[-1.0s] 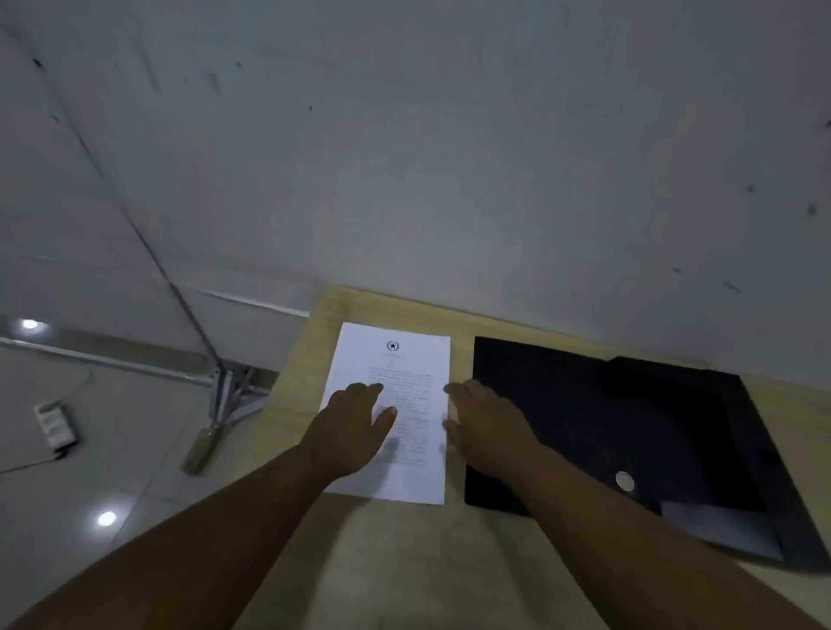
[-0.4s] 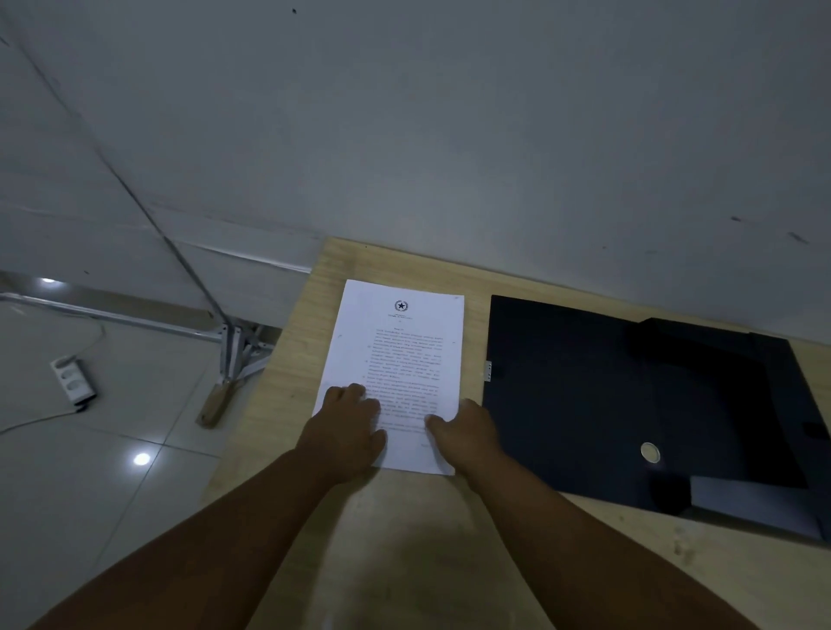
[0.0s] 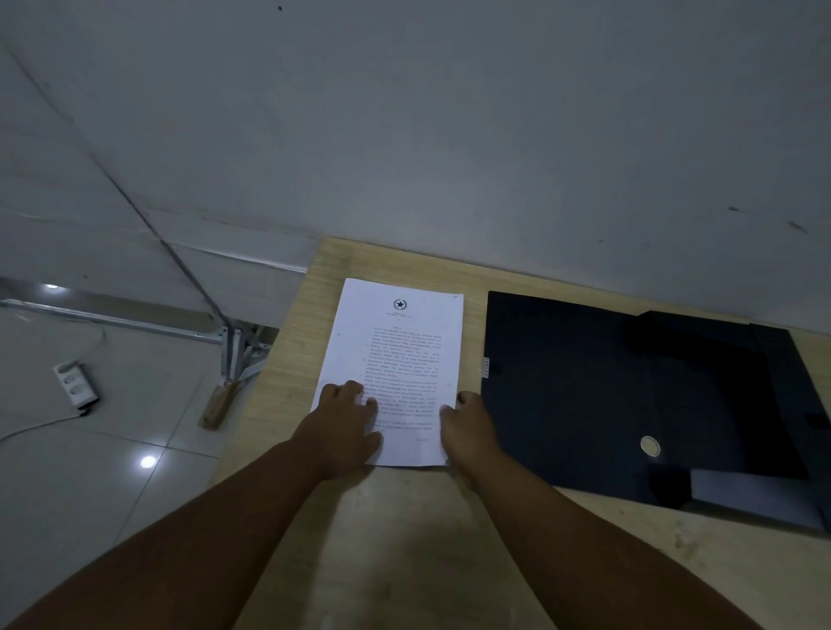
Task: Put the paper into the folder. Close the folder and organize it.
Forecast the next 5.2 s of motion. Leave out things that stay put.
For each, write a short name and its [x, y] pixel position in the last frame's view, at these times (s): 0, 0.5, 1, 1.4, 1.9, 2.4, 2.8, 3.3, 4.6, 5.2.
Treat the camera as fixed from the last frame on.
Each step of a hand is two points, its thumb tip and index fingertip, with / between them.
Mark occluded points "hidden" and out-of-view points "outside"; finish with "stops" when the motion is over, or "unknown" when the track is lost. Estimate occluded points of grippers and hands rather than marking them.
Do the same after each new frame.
white printed paper: [393, 370] [415, 368] [560, 383] [616, 377] [629, 405] [668, 411] [686, 406] [688, 404] [668, 400] [668, 400]
black box folder: [669, 409] [669, 409] [669, 409] [669, 409] [659, 411] [624, 405] [598, 400] [596, 400] [627, 403] [640, 405]
left hand: [381, 432]/[374, 406] [378, 406]/[353, 380] [480, 414]/[487, 368] [539, 407]/[552, 366] [557, 437]/[568, 385] [598, 435]/[609, 384] [637, 420]/[626, 384] [650, 426]/[626, 427] [454, 390]/[424, 400] [467, 324]/[489, 348]
right hand: [449, 407]/[446, 402] [483, 420]/[465, 415] [628, 433]/[607, 425] [692, 430]/[679, 412] [790, 458]/[823, 434] [757, 454]/[800, 419] [725, 446]/[763, 411] [720, 447]/[757, 414] [466, 442]/[478, 408] [496, 366]/[503, 368]

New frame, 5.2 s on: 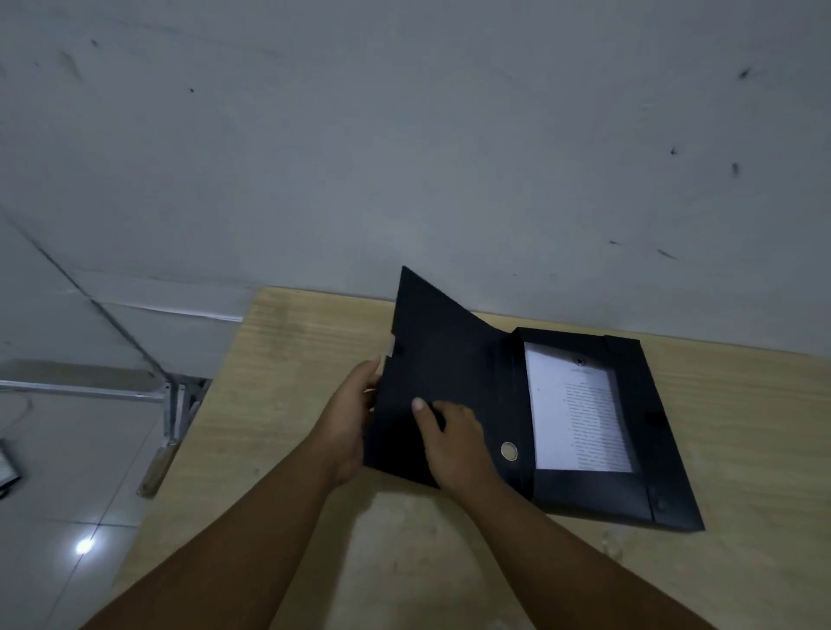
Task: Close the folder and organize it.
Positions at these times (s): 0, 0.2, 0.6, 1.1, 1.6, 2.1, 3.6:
black box folder: [565, 422] [586, 425] [643, 423] [624, 417] [608, 421] [609, 421] [555, 390]
left hand: [384, 361]/[411, 382] [434, 338]/[457, 365] [632, 378]/[642, 382] [611, 458]/[585, 410] [605, 468]/[578, 422] [608, 469]/[581, 418] [535, 359]/[510, 325]
right hand: [417, 399]/[431, 399] [467, 364]/[448, 376] [636, 345]/[605, 358] [688, 426]/[694, 440] [658, 417]/[668, 432] [658, 438]/[656, 421] [606, 365]/[606, 382]

